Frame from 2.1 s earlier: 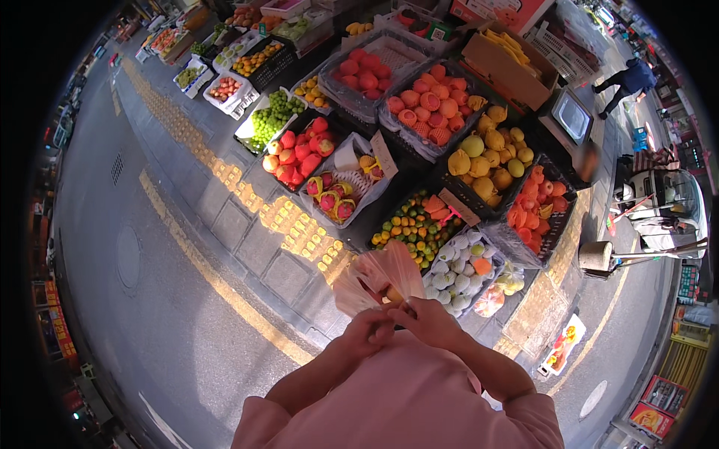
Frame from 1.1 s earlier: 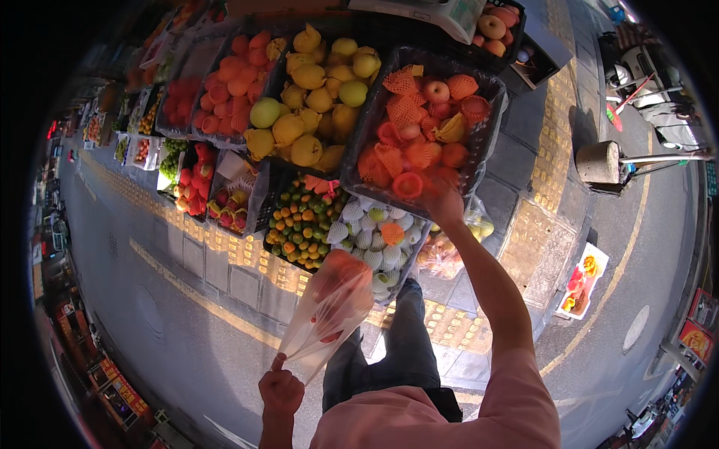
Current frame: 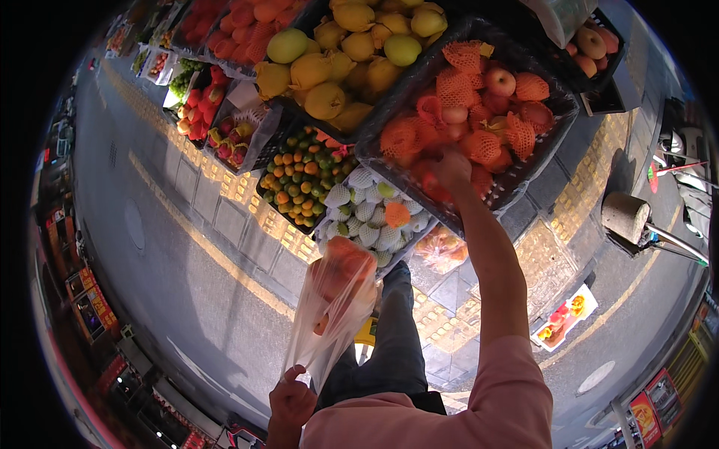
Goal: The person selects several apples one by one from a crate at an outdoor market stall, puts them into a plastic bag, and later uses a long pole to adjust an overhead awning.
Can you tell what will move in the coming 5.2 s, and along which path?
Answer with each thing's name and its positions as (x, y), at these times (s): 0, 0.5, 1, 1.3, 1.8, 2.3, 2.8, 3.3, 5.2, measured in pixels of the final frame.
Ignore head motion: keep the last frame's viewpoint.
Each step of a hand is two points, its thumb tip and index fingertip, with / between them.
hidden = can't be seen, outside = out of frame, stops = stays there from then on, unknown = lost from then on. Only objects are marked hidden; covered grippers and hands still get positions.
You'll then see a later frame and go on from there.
translucent plastic bag of fruit: (336, 294) (354, 301) (351, 305) (351, 309) (340, 326) (357, 315) (350, 319) (353, 305) (317, 342)
yellow-pink apple: hidden hidden (463, 160) (468, 187) (348, 375) hidden hidden hidden hidden
left hand: (295, 384)/(302, 368) (308, 388)/(317, 373) (310, 388)/(317, 374) (304, 390)/(313, 375) (308, 405)/(314, 368) (310, 402)/(314, 371) (316, 399)/(319, 373) (313, 395)/(316, 369) (279, 405)/(320, 366)
right hand: (434, 160)/(439, 151) (428, 149)/(436, 131) (457, 173)/(469, 144) (500, 179)/(454, 170) (353, 396)/(334, 361) (364, 362)/(362, 353) (418, 182)/(429, 176) (426, 172)/(432, 162) (340, 425)/(326, 413)

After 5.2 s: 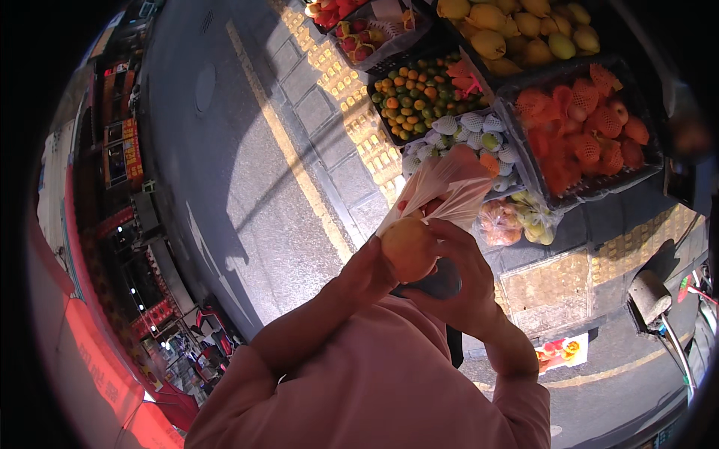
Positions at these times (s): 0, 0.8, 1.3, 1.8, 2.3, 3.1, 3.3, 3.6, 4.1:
translucent plastic bag of fruit: (445, 191) (292, 239) (321, 225) (413, 216) (442, 227) (448, 207) (445, 212) (443, 215) (447, 210)
orange-red apple: (408, 249) (305, 292) (407, 233) hidden hidden hidden hidden hidden hidden
small red apple: hidden hidden hidden hidden hidden hidden (534, 120) (557, 137) hidden
left hand: (372, 235)/(419, 224) (295, 252)/(334, 247) (299, 247)/(315, 245) (331, 257)/(339, 257) (363, 281)/(365, 285) (376, 268)/(380, 274) (375, 270)/(379, 277) (376, 270)/(380, 277) (381, 274)/(383, 279)
right hand: (421, 284)/(432, 254) (293, 308)/(307, 266) (406, 246)/(430, 206) (536, 152)/(551, 149) (520, 127)/(524, 126) (520, 131)/(522, 125) (530, 124)/(539, 116) (572, 135)/(552, 127) (543, 111)/(548, 111)

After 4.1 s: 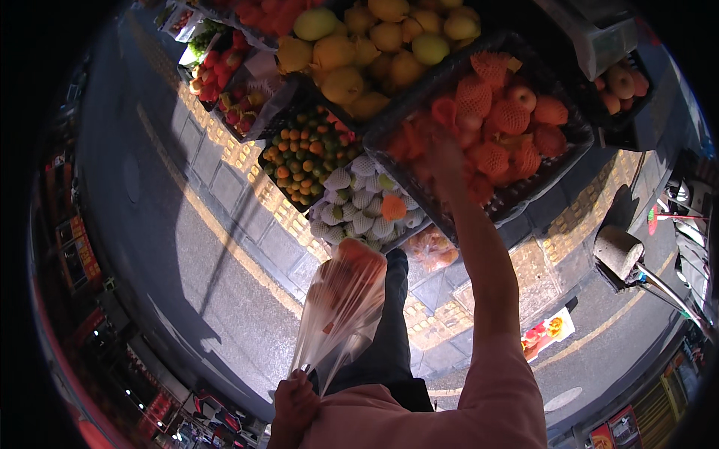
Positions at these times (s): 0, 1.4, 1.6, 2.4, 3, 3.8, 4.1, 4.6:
translucent plastic bag of fruit: (343, 296) (348, 291) (350, 292) (346, 286) (351, 296) (348, 304) (347, 311) (350, 311)
red-yellow apple: hidden hidden hidden (482, 156) (476, 154) (478, 181) hidden hidden
right hand: (427, 138)/(435, 134) (434, 128)/(440, 127) (438, 117)/(443, 113) (479, 168)/(487, 170) (476, 157)/(487, 150) (460, 186)/(492, 164) (458, 177)/(475, 168) (446, 191)/(452, 184)

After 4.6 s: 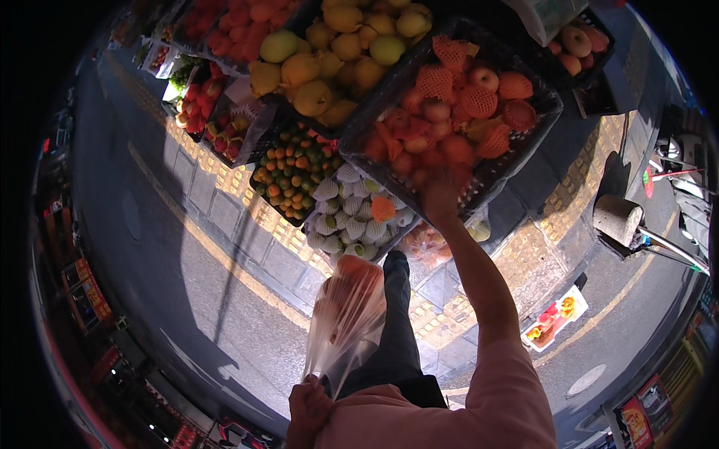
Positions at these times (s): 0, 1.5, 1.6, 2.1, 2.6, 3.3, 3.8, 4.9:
translucent plastic bag of fruit: (347, 310) (345, 304) (343, 303) (336, 317) (277, 361) (179, 337) (155, 285) (253, 300)
large striped apple: hidden (463, 150) (461, 149) (425, 197) (253, 357) (188, 330) hidden hidden
left hand: (309, 384)/(311, 388) (307, 381)/(309, 387) (306, 380)/(308, 386) (300, 384)/(302, 388) (250, 399)/(254, 387) (165, 375)/(162, 362) (132, 329)/(135, 306) (206, 328)/(214, 315)
right hand: (426, 183)/(431, 175) (458, 151)/(468, 157) (456, 146)/(468, 153) (462, 201)/(417, 163) (262, 381)/(242, 314) (189, 334)/(193, 326) (167, 305)/(168, 302) (392, 288)/(401, 280)

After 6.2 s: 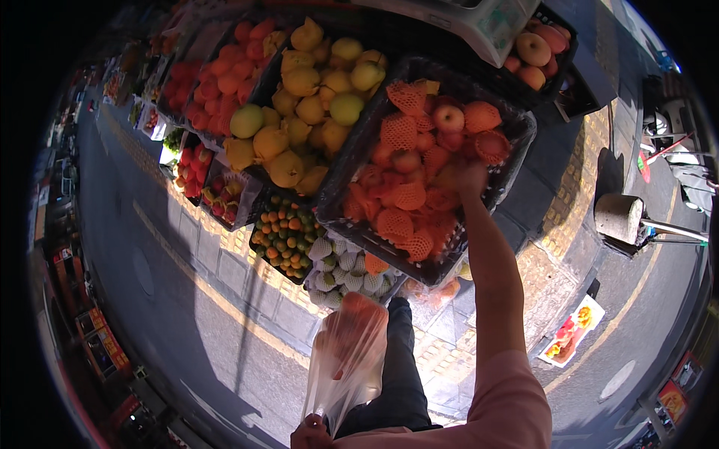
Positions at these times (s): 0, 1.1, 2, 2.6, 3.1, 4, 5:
translucent plastic bag of fruit: (349, 350) (343, 349) (347, 373) (328, 393) (263, 447) outside (329, 371)
large red apple: hidden (451, 182) (420, 274) (348, 403) outside outside hidden
left hand: (319, 427)/(316, 417) (312, 424)/(312, 420) (315, 436)/(314, 433) (303, 444)/(300, 440) outside outside/(260, 446) (305, 448)/(306, 433)
right hand: (461, 161)/(468, 165) (435, 188)/(474, 172) (450, 281)/(415, 240) (340, 404)/(355, 399) outside outside (443, 215)/(445, 215)

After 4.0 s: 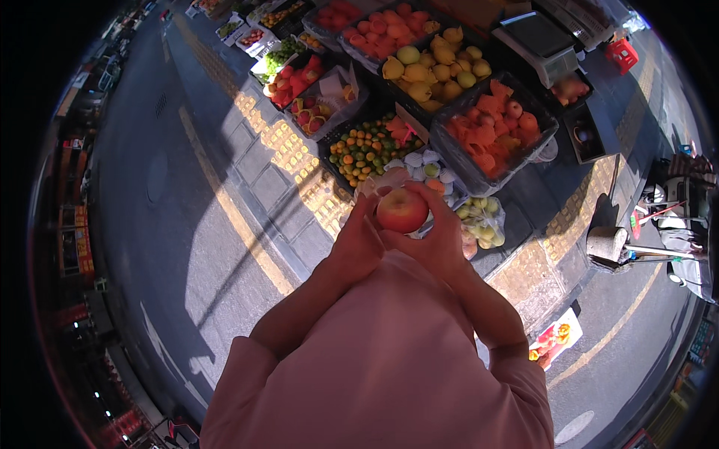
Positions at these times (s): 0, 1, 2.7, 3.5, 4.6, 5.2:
translucent plastic bag of fruit: (382, 189) (451, 170) (441, 192) (444, 197) (435, 160) (410, 182)
red and yellow apple: (512, 109) (512, 109) (516, 120) (512, 117) (438, 198) (433, 213)
left hand: (363, 194)/(391, 191) (425, 214)/(428, 202) (421, 229)/(422, 223) (420, 238)/(422, 232) (414, 191)/(430, 190) (418, 213)/(425, 197)
right hand: (400, 225)/(417, 183) (505, 144)/(505, 146) (509, 120)/(522, 114) (528, 114)/(507, 110) (466, 210)/(473, 195) (446, 230)/(442, 188)

